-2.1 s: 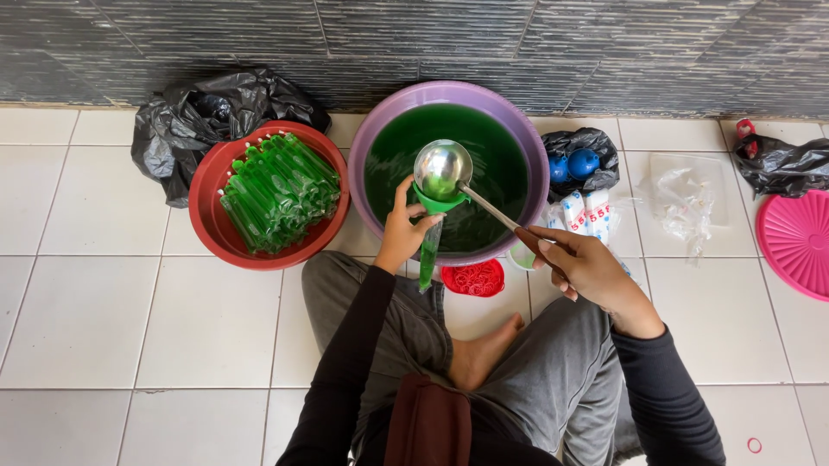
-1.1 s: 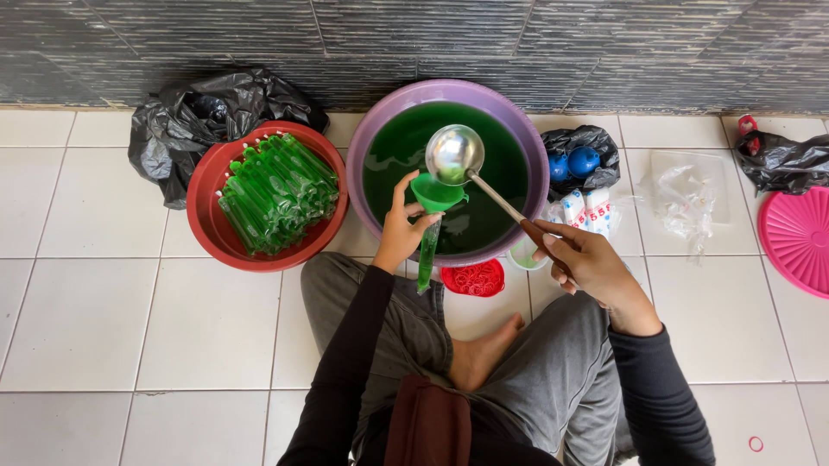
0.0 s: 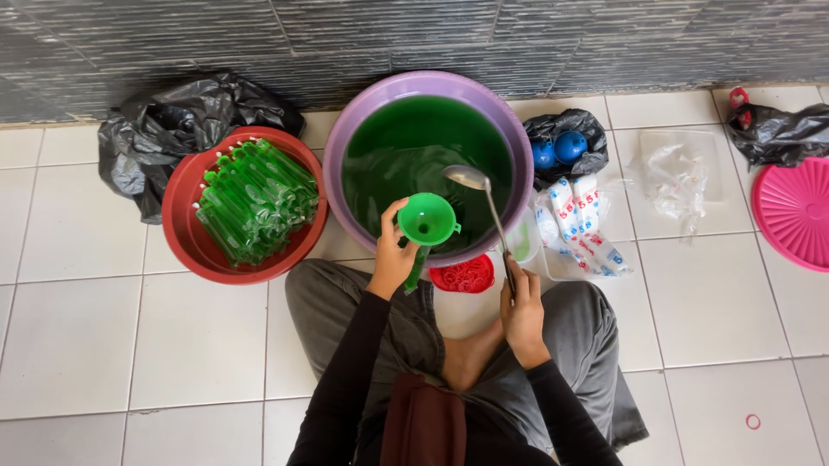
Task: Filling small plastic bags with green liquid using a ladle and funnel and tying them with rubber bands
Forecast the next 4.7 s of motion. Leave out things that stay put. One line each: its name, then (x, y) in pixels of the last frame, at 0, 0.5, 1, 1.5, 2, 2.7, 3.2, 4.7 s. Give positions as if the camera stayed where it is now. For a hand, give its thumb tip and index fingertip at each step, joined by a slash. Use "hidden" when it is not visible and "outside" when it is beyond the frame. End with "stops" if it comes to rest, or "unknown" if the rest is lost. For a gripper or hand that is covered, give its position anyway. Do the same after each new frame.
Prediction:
metal ladle with wooden handle: (496, 220) (564, 247) (521, 258) (501, 294) stops
green plastic funnel: (426, 220) (470, 237) (475, 245) (470, 266) (520, 248) (520, 227) stops
narrow plastic bag: (416, 269) hidden hidden hidden (476, 266) (471, 267) (425, 294) (433, 278)
left hand: (425, 232)/(406, 199) (467, 252)/(452, 208) (469, 250)/(461, 210) (446, 273)/(456, 257) (485, 257)/(486, 258) (475, 258)/(478, 256) (448, 286)/(443, 247) (440, 273)/(439, 282)
right hand: (507, 282)/(508, 261) (525, 310)/(548, 295) (511, 291)/(517, 282) (500, 263)/(499, 255) (544, 242)/(538, 236) (502, 250)/(500, 241) (434, 278)/(437, 272) (489, 274)/(491, 272)

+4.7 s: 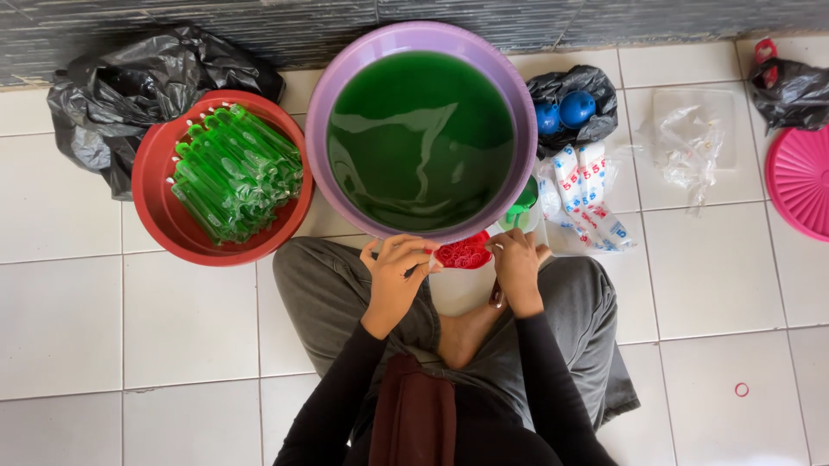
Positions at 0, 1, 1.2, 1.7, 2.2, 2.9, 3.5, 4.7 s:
narrow plastic bag: (431, 263) (424, 268) (422, 240) (381, 310) (492, 293) (385, 347) (474, 232) (436, 269)
red rubber band: hidden (491, 236) (455, 249) (455, 261) (446, 243) hidden hidden hidden
left hand: (439, 258)/(438, 267) (430, 230)/(426, 238) (438, 207)/(430, 222) (435, 252)/(422, 258) (452, 257)/(442, 269) (451, 278)/(440, 287) (460, 254)/(461, 250) (456, 252)/(453, 257)
right hand: (489, 248)/(491, 246) (573, 233)/(573, 250) (522, 329)/(492, 327) (541, 278)/(526, 293) (472, 215)/(457, 231) (451, 261)/(438, 257) (426, 259)/(431, 247) (455, 261)/(448, 246)

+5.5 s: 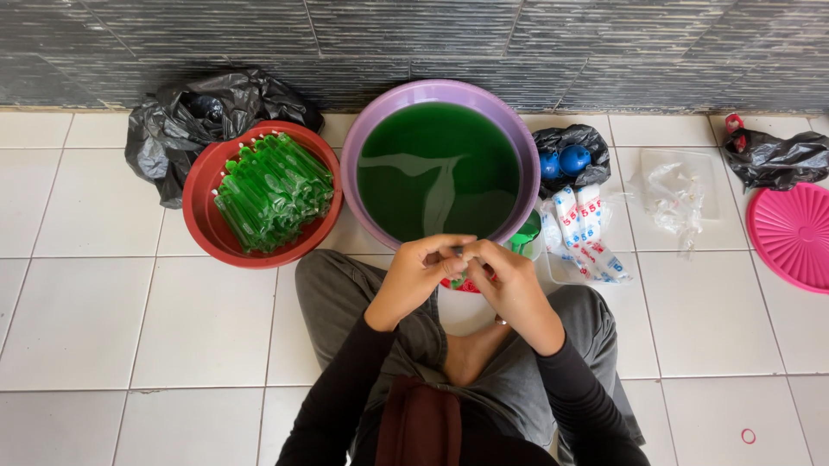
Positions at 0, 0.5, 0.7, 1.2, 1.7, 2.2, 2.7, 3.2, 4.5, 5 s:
narrow plastic bag: (457, 274) (468, 242) (474, 225) (462, 249) (449, 256) (435, 255) (324, 219) (273, 178) hidden hidden
red rubber band: hidden hidden hidden hidden hidden (420, 235) (302, 186) hidden hidden hidden
left hand: (465, 260)/(465, 241) (441, 233)/(450, 235) (463, 238)/(469, 242) (454, 242)/(462, 237) (449, 247)/(434, 225) (407, 233)/(398, 220) (323, 210)/(319, 215) (275, 190)/(269, 172) (544, 281)/(551, 274) (552, 274)/(554, 270)
right hand: (467, 261)/(461, 258) (470, 262)/(476, 260) (482, 236)/(495, 229) (470, 232)/(470, 205) (457, 251)/(455, 240) (436, 280)/(432, 258) (340, 244)/(345, 227) (275, 174)/(269, 168) (564, 279)/(561, 273) (576, 264)/(568, 270)

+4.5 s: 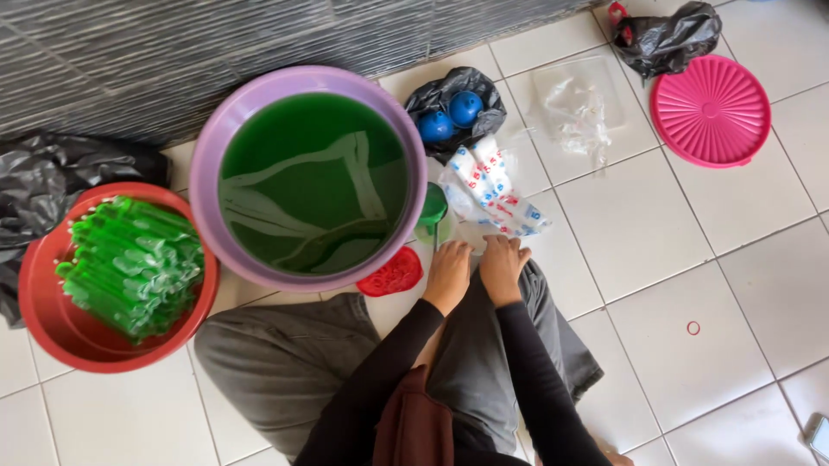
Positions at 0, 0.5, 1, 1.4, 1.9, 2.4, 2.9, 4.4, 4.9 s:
metal ladle with wooden handle: (435, 241) (435, 241) (435, 241) (435, 241) (435, 241) (435, 241) (435, 241) (436, 245) (408, 211)
green plastic funnel: (433, 206) (433, 206) (433, 206) (433, 206) (432, 216) (375, 285) (375, 285) (315, 292) (316, 277)
narrow plastic bag: hidden hidden (478, 257) (459, 296) (387, 331) (359, 350) (353, 359) (340, 331) (340, 309)
left hand: (468, 262)/(472, 251) (476, 248)/(477, 243) (482, 255)/(475, 260) (468, 253)/(475, 258) (380, 313)/(380, 305) (346, 313)/(349, 307) (333, 316)/(339, 310) (328, 305)/(287, 278) (328, 297)/(293, 267)
right hand: (490, 247)/(485, 241) (499, 225)/(493, 233) (475, 280)/(475, 284) (448, 334)/(442, 338) (433, 229)/(436, 215) (403, 303)/(409, 301) (403, 303)/(407, 301) (422, 281)/(431, 278) (419, 275)/(429, 259)

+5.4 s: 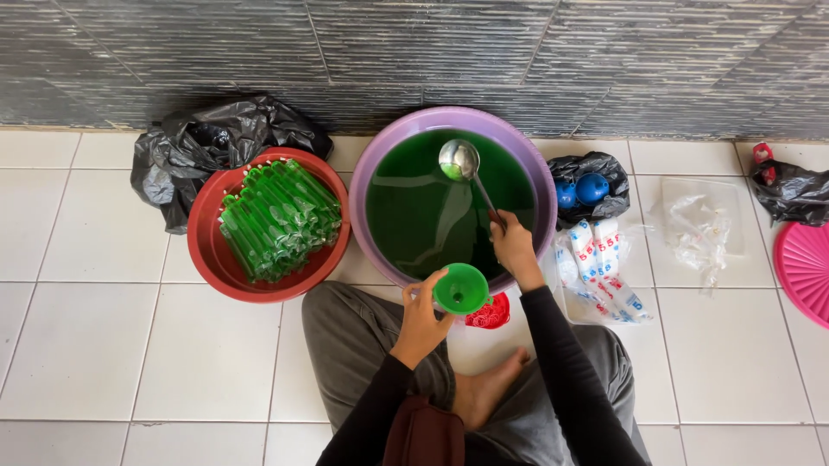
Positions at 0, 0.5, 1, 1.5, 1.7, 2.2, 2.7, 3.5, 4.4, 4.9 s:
metal ladle with wooden handle: (484, 194) (496, 253) (516, 266) (505, 277) (508, 289) (550, 246) (497, 237) (514, 264) (524, 263) (523, 257)
green plastic funnel: (460, 289) (459, 286) (461, 248) (458, 246) (463, 248) (470, 241) (451, 230) (462, 245) (469, 233) (461, 236)
narrow plastic bag: (458, 315) (457, 314) (457, 313) (458, 291) (458, 289) (458, 295) (451, 289) (445, 289) (458, 292) (457, 295)
left hand: (454, 304)/(443, 270) (456, 308)/(441, 266) (458, 269)/(436, 227) (461, 263)/(438, 224) (464, 263)/(446, 222) (463, 264)/(449, 217) (453, 253)/(432, 210) (457, 265)/(442, 223) (466, 251)/(449, 207) (462, 257)/(440, 214)
right hand: (492, 221)/(498, 213) (523, 271)/(519, 267) (556, 301)/(544, 285) (529, 345)/(535, 313) (524, 355)/(535, 329) (540, 306)/(558, 288) (507, 272)/(512, 258) (548, 303)/(539, 283) (568, 317)/(555, 291) (543, 298)/(543, 280)

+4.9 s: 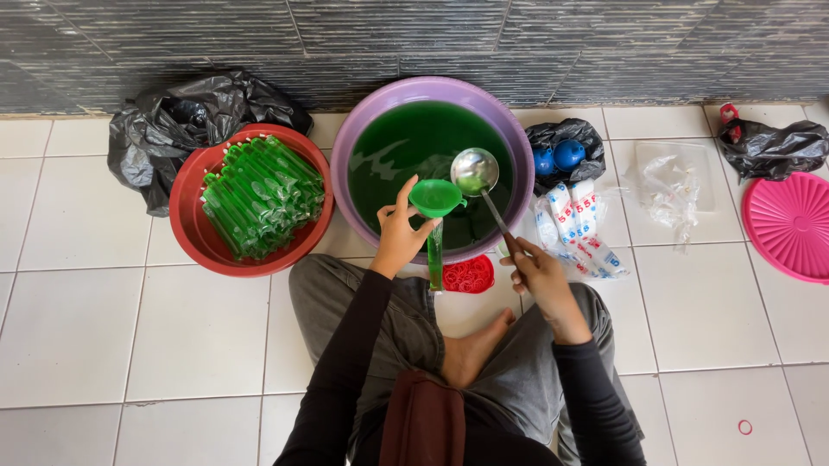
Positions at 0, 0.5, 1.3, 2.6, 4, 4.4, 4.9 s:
metal ladle with wooden handle: (497, 217) (479, 228) (512, 272) (514, 265) stops
green plastic funnel: (435, 198) (443, 201) (495, 226) (516, 245) (521, 231) stops
narrow plastic bag: (435, 256) (436, 258) (494, 257) (498, 245) (412, 263) stops
left hand: (438, 220)/(414, 178) (444, 225)/(425, 180) (484, 237)/(486, 199) (500, 231)/(499, 232) (427, 215)/(416, 204) (428, 220)/(420, 210) (428, 239)/(417, 227)
right hand: (517, 255)/(518, 240) (493, 280)/(492, 252) (510, 302)/(517, 294) (531, 254)/(535, 255) (413, 250)/(413, 247) (415, 252)/(416, 248) (439, 245)/(433, 228)

